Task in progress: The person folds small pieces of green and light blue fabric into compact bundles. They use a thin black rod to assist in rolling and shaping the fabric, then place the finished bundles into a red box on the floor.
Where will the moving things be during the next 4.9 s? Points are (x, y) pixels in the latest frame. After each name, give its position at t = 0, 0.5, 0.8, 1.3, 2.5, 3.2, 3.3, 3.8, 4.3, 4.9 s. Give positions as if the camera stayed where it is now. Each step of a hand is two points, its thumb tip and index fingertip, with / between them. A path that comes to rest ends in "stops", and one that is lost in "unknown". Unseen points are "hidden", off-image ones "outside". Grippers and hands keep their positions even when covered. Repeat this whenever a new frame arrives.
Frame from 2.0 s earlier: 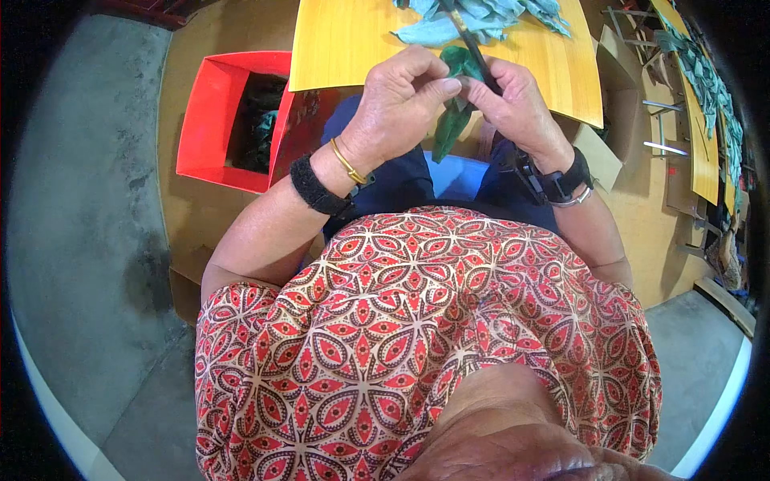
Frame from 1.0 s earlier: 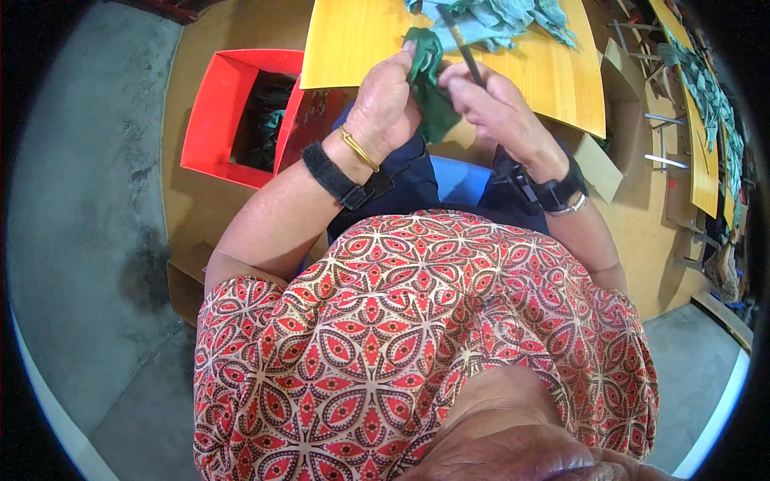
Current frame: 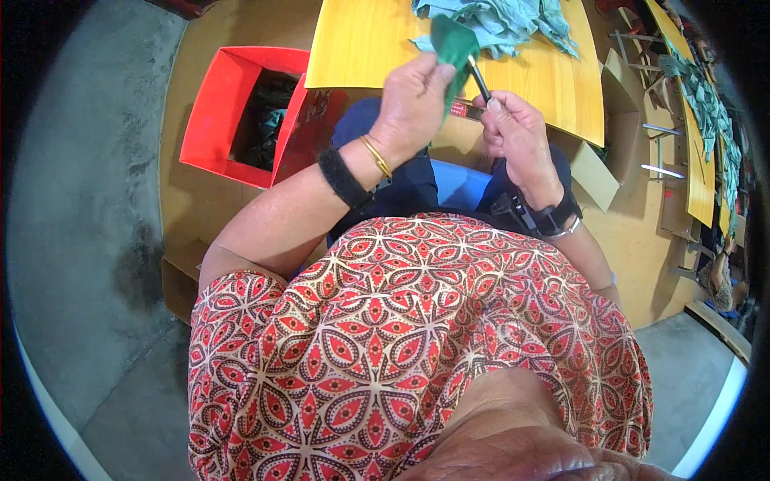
green velvet fabric piece: (454, 57) (479, 73) (464, 81) (482, 93) (489, 78) (490, 97) (488, 94) (492, 106) (490, 94) (479, 110)
thin black rod: (481, 84) (494, 96) (490, 101) hidden hidden hidden hidden hidden hidden hidden
left hand: (450, 69)/(459, 73) (478, 92)/(486, 91) (466, 65)/(477, 69) (490, 126)/(488, 122) (480, 79)/(481, 56) (476, 84)/(481, 73) (479, 71)/(484, 50) (485, 94)/(484, 95) (490, 97)/(493, 88) (483, 84)/(486, 77)
right hand: (489, 103)/(474, 104) (497, 101)/(487, 97) (491, 116)/(481, 107) (499, 110)/(495, 110) (509, 114)/(499, 120) (519, 119)/(493, 125) (514, 117)/(488, 123) (513, 126)/(499, 142) (502, 127)/(487, 128) (498, 137)/(491, 144)

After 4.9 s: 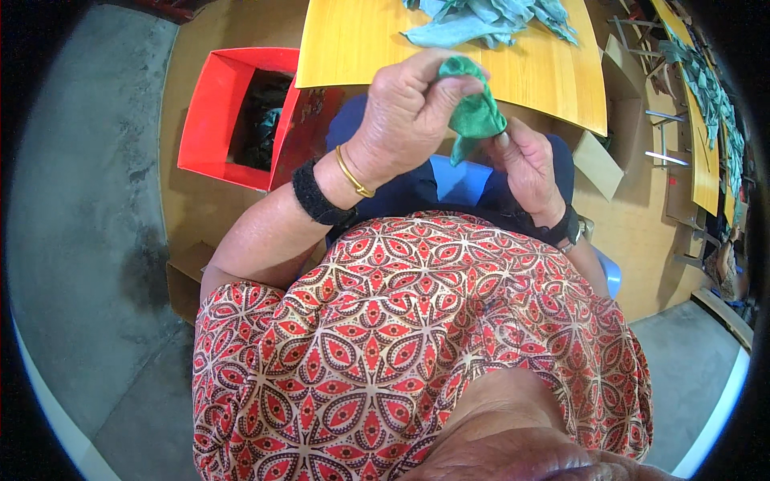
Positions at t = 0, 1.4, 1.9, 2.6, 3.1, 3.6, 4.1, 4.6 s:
green velvet fabric piece: (473, 108) (469, 100) (478, 111) (497, 114) (480, 116) (501, 130) (496, 115) (508, 111)
left hand: (474, 82)/(477, 73) (464, 68)/(475, 68) (467, 71)/(485, 69) (492, 96)/(497, 91) (491, 85)/(497, 70) (509, 118)/(499, 118) (504, 100)/(508, 100) (517, 99)/(494, 105)
right hand: (494, 134)/(487, 142) (489, 144)/(477, 146) (497, 153)/(483, 162) (501, 159)/(481, 168) (488, 154)/(485, 147) (503, 162)/(491, 167) (504, 152)/(491, 158) (517, 132)/(507, 121)

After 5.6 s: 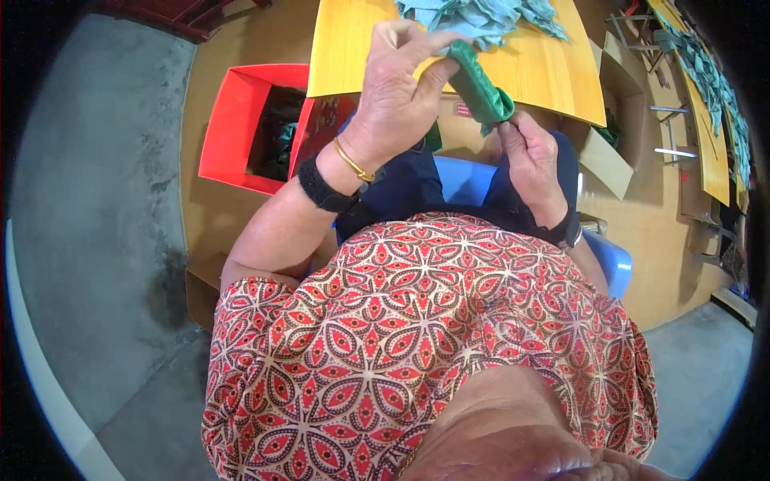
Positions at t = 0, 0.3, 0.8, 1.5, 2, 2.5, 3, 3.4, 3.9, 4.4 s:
green velvet fabric piece: (479, 87) (482, 85) (490, 95) (482, 116) (496, 130) (487, 117) (495, 131) (498, 132) (480, 105) (491, 102)
left hand: (456, 65)/(457, 49) (469, 64)/(469, 34) (485, 93)/(481, 81) (484, 102)/(472, 96) (501, 120)/(500, 142) (485, 97)/(470, 85) (497, 120)/(488, 118) (501, 129)/(499, 135) (476, 82)/(487, 88) (476, 57)/(496, 52)
right hand: (502, 123)/(495, 124) (503, 133)/(500, 120) (507, 141)/(495, 143) (499, 146)/(497, 145) (492, 162)/(482, 165) (496, 157)/(492, 155) (498, 159)/(494, 158) (496, 162)/(489, 165) (513, 143)/(506, 133) (520, 120)/(513, 116)

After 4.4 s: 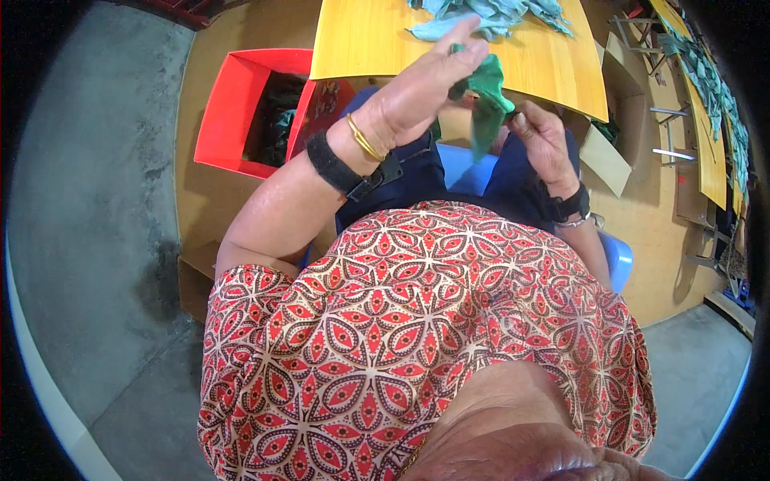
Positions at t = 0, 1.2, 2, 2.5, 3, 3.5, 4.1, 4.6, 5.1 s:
green velvet fabric piece: (486, 96) (477, 97) (484, 100) (485, 106) (498, 114) (488, 100) (489, 124) (468, 93) (487, 74)
left hand: (475, 49)/(495, 47) (486, 80)/(476, 60) (487, 71)/(489, 57) (491, 79)/(461, 85) (504, 110)/(480, 109) (492, 74)/(491, 58) (500, 97)/(500, 100) (467, 52)/(473, 64) (502, 123)/(512, 109)
right hand: (513, 116)/(506, 112) (502, 124)/(484, 117) (504, 126)/(494, 140) (505, 130)/(498, 142) (499, 141)/(487, 152) (498, 131)/(495, 129) (494, 145)/(497, 157) (490, 132)/(488, 137) (503, 112)/(495, 126)

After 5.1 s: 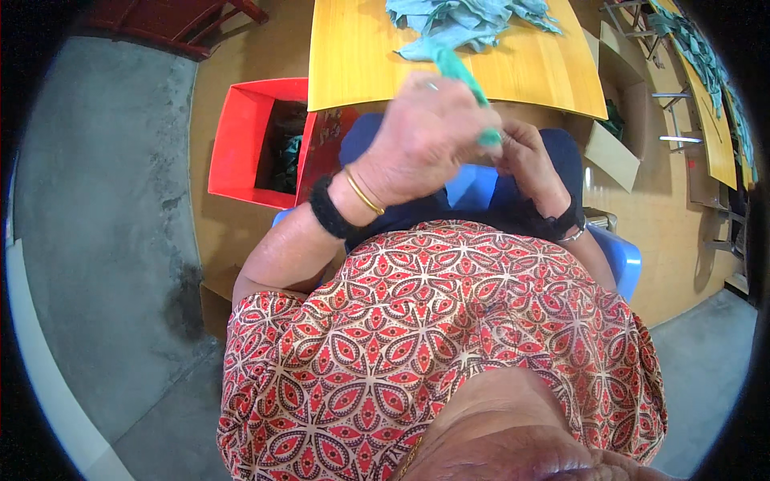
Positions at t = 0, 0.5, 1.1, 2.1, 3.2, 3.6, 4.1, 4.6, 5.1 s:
green velvet fabric piece: (470, 90) (499, 78) (479, 116) (480, 119) (464, 112) (474, 115) (472, 113) (459, 127) (458, 128)
left hand: (486, 139)/(494, 125) (466, 168)/(464, 151) (474, 105)/(467, 105) (469, 101)/(480, 94) (445, 73)/(450, 72) (455, 96)/(442, 103) (451, 100)/(449, 64) (446, 92)/(446, 76) (444, 87)/(441, 74)
right hand: (493, 124)/(487, 139) (514, 120)/(499, 124) (493, 139)/(483, 135) (485, 148)/(488, 153) (483, 143)/(483, 155) (494, 142)/(484, 151) (492, 141)/(491, 137) (487, 146)/(480, 150) (484, 148)/(473, 155)

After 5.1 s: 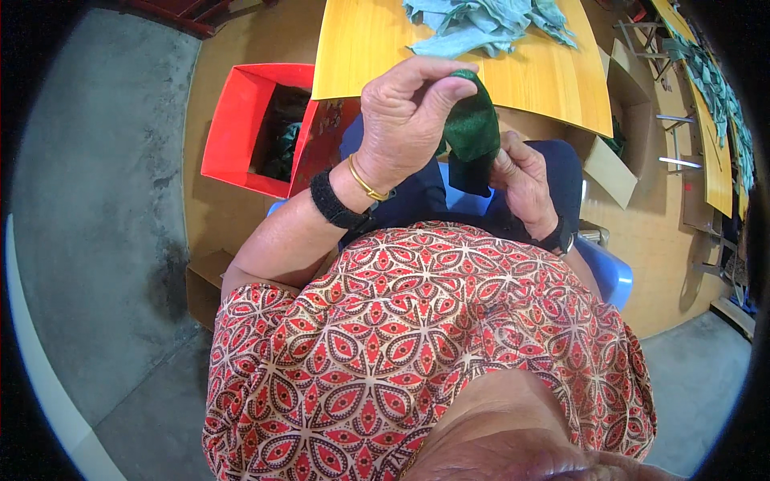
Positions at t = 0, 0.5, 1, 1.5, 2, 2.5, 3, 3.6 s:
green velvet fabric piece: (474, 127) (482, 128) (479, 115) (478, 123) (476, 132) (490, 149) (489, 151) (491, 141)
left hand: (469, 83)/(466, 70) (478, 94)/(468, 87) (460, 78)/(468, 66) (464, 83)/(469, 70) (466, 97)/(473, 103) (489, 125)/(484, 125) (488, 124)/(469, 123) (489, 122)/(495, 107)
right hand: (496, 151)/(484, 156) (499, 150)/(489, 162) (502, 143)/(494, 140) (501, 146)/(489, 137) (495, 147)/(495, 164) (504, 154)/(507, 110) (505, 150)/(496, 150) (504, 141)/(504, 135)

